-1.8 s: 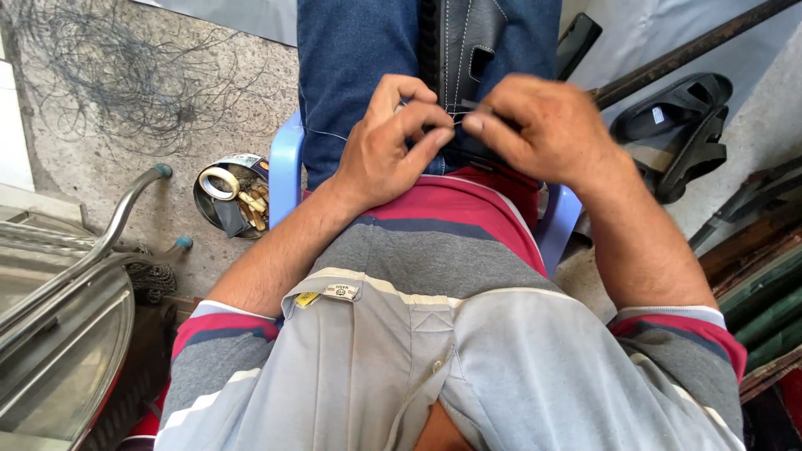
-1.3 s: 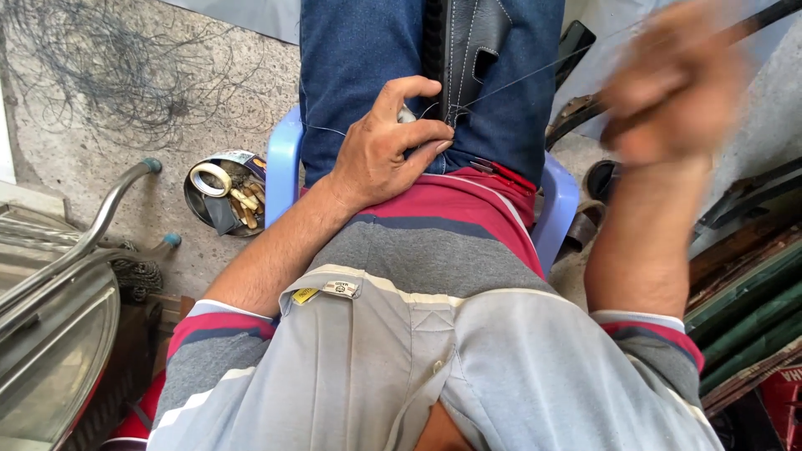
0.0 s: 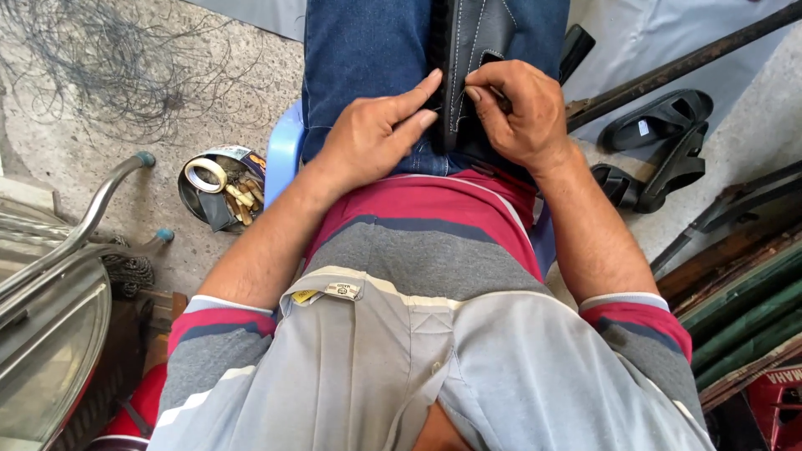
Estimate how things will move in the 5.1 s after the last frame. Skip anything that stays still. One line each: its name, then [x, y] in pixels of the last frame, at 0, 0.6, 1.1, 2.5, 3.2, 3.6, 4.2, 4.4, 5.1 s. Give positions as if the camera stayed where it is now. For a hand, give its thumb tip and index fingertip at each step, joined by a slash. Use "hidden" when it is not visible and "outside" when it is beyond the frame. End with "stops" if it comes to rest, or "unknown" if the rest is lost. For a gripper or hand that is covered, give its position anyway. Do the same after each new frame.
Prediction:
stitching awl: [496, 93] [482, 96] [474, 96] [470, 97] [467, 96] [471, 96] [479, 100] [561, 71] [492, 113]
thin pale sewing thread: [459, 95] [369, 102] [322, 85] [322, 85] [423, 122] [449, 113] [492, 99] [510, 93] [475, 112]
left hand: [429, 118]/[439, 73] [296, 28]/[268, 15] [447, 127]/[450, 36] [464, 125]/[464, 39] [389, 147]/[399, 140] [438, 120]/[449, 105] [427, 108]/[475, 56] [455, 123]/[476, 59] [456, 118]/[459, 115]
right hand: [473, 83]/[474, 78] [516, 110]/[487, 86] [503, 101]/[469, 88] [483, 94]/[472, 90] [491, 104]/[468, 82] [491, 108]/[467, 82] [523, 127]/[480, 80] [593, 86]/[569, 38] [503, 111]/[506, 123]

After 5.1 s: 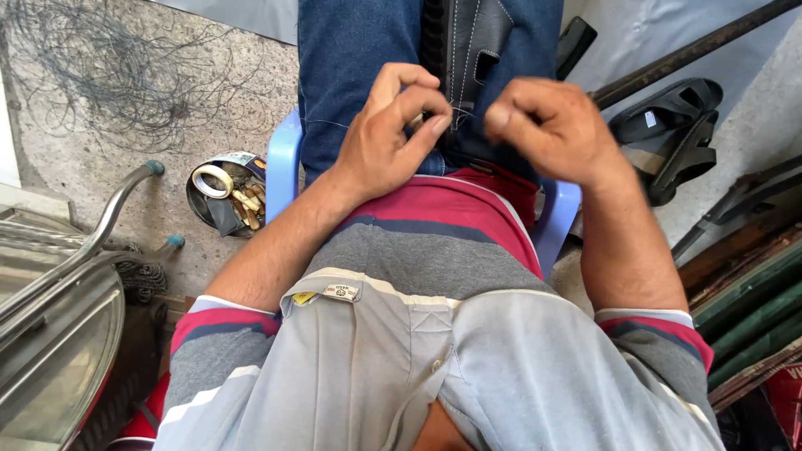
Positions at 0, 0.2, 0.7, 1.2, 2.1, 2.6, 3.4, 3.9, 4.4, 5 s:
stitching awl: [480, 113] [485, 115] [547, 77] [535, 81] [483, 128] [486, 111] [492, 82] [490, 93] [497, 89] [464, 92]
thin pale sewing thread: [461, 113] [455, 123] [468, 115] [459, 108] [454, 125] [501, 98] [428, 121] [447, 91] [364, 106] [313, 94]
left hand: [443, 119]/[446, 116] [439, 134]/[442, 128] [448, 124]/[455, 101] [458, 116]/[464, 87] [441, 142]/[446, 135] [426, 138]/[435, 122] [378, 226]/[411, 224] [415, 113]/[435, 68] [257, 35]/[240, 34] [439, 126]/[436, 39]
right hand: [490, 110]/[495, 122] [467, 153]/[462, 108] [507, 87]/[495, 104] [491, 99]/[476, 78] [461, 139]/[466, 134] unknown

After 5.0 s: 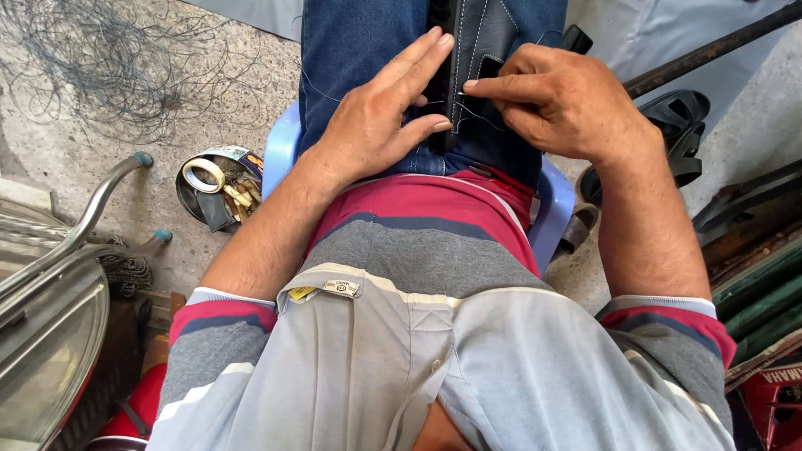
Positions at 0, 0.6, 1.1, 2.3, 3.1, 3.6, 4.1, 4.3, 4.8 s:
stitching awl: [471, 95] [472, 97] [469, 100] [463, 93] [513, 84] [551, 77] [489, 89] [479, 107] [491, 95]
thin pale sewing thread: [320, 90] [320, 90] [320, 90] [427, 118] [486, 99] [526, 87] [471, 107] [465, 125] [520, 89]
left hand: [444, 127]/[447, 41] [444, 128]/[448, 44] [458, 127]/[458, 44] [398, 140]/[404, 142] [430, 108]/[474, 43] [481, 122]/[488, 70] [458, 115]/[460, 111] [454, 139]/[457, 129] [444, 136]/[444, 112]
right hand: [508, 101]/[467, 87] [503, 101]/[466, 89] [498, 108]/[471, 89] [485, 102]/[469, 71] [506, 119]/[473, 75] [572, 99]/[549, 51] [489, 108]/[494, 119] [469, 127]/[482, 123] [737, 66]/[718, 70]

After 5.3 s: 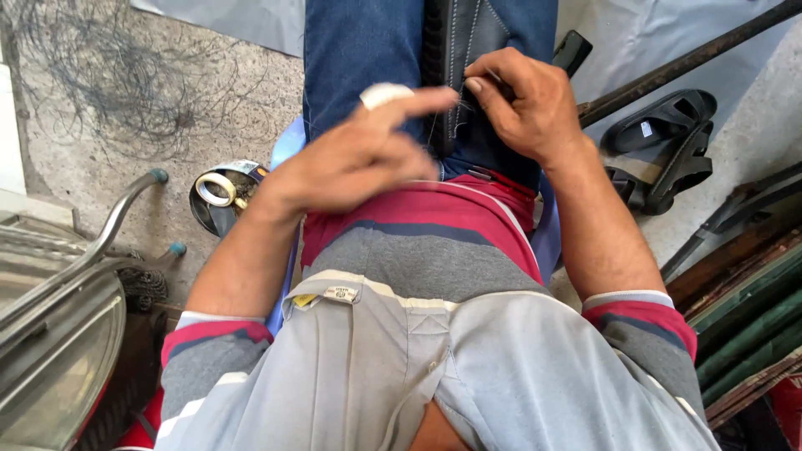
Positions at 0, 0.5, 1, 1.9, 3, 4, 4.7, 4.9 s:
stitching awl: [496, 83] [499, 82] [501, 85] [471, 92] [467, 98] [462, 98] [448, 117] [448, 114]
thin pale sewing thread: [434, 128] [431, 101] [430, 106] [323, 99] stops
left hand: [409, 165]/[421, 177] [444, 129]/[427, 56] [412, 116]/[421, 62] [446, 118]/[442, 35] [458, 131]/[458, 34] [464, 132]/[441, 38] [440, 140]/[433, 57] [444, 139]/[434, 53]
right hand: [473, 78]/[474, 72] [472, 77]/[471, 72] [470, 89]/[475, 83] [497, 91]/[463, 80] [483, 94]/[469, 87] [478, 105]/[459, 89] [478, 111]/[449, 103] [471, 106]/[449, 101]

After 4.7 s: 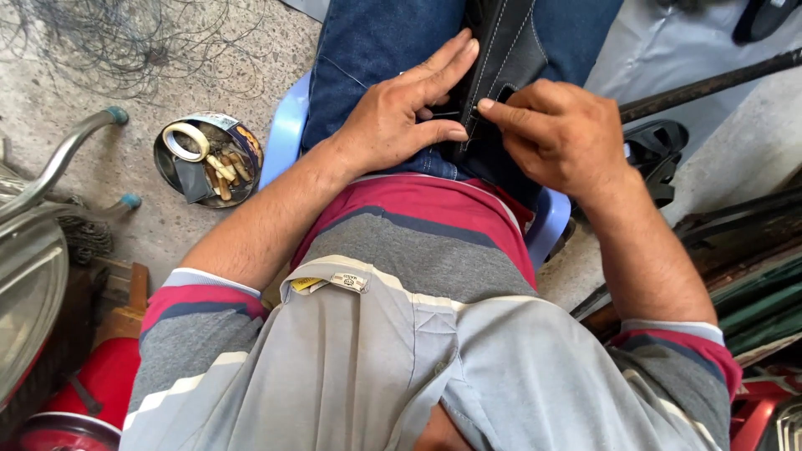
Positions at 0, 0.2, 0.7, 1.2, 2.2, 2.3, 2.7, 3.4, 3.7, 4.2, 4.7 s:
black leather sandal with white stitching: [500, 60] [500, 59] [500, 49] [518, 49] [526, 52] [525, 50] [515, 57] [513, 55] [515, 49] [511, 58] [512, 56]
stitching awl: [479, 114] [478, 111] [483, 91] [495, 97] [552, 109] [563, 132] [509, 110] [527, 105] [530, 87] [529, 90] [534, 111]
thin pale sewing thread: [341, 71] [341, 71] [456, 101] [477, 97] [530, 103] [525, 94] [487, 126] [492, 101] [495, 109] [470, 100] [464, 95]
left hand: [463, 136]/[477, 48] [466, 135]/[479, 45] [447, 110]/[450, 69] [466, 105]/[474, 94] [515, 112]/[526, 89] [509, 102]/[516, 95] [481, 133]/[485, 126] [457, 108]/[470, 62] [455, 143]/[457, 157] [469, 120]/[473, 61] [428, 94]/[444, 64]
right hand: [509, 113]/[483, 100] [503, 107]/[483, 98] [504, 101]/[488, 80] [519, 105]/[493, 80] [569, 129]/[560, 74] [535, 147]/[548, 68] [501, 117]/[516, 106] [515, 113]/[529, 88] [512, 81]/[518, 75] [505, 76]/[512, 72] [510, 111]/[517, 92]

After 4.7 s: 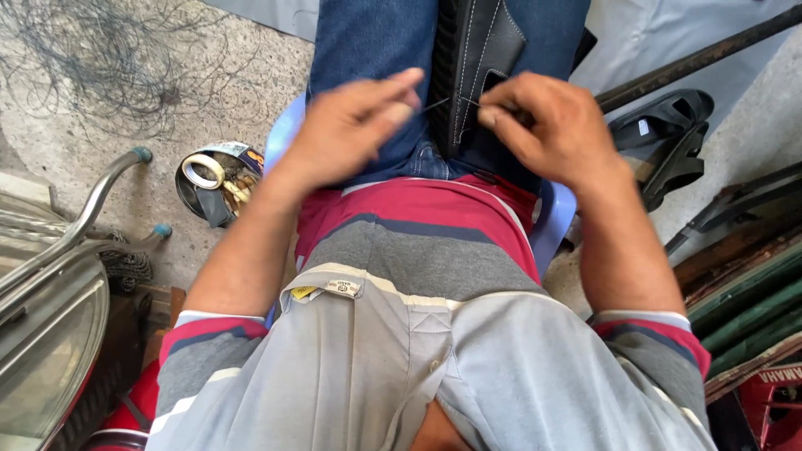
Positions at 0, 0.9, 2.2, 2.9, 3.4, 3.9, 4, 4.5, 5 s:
stitching awl: [508, 110] [479, 92] [470, 91] [466, 84] [472, 89] [505, 83] [562, 72] [533, 115] [482, 101]
thin pale sewing thread: [436, 104] [329, 83] hidden [428, 107] [443, 93] [484, 94] [507, 78] [496, 92] [467, 126]
left hand: [399, 108]/[413, 76] [454, 121]/[456, 38] [471, 125]/[470, 30] [418, 122]/[422, 120] [432, 107]/[455, 41] [435, 92]/[478, 40] [442, 102]/[475, 40] [477, 100]/[479, 91] [455, 134]/[458, 125]
right hand: [484, 114]/[488, 94] [516, 98]/[476, 82] [484, 87]/[477, 86] [488, 94]/[473, 66] [494, 101]/[476, 61] [551, 111]/[512, 64] [582, 92]/[551, 50] [508, 139]/[509, 65] [481, 121]/[487, 112]

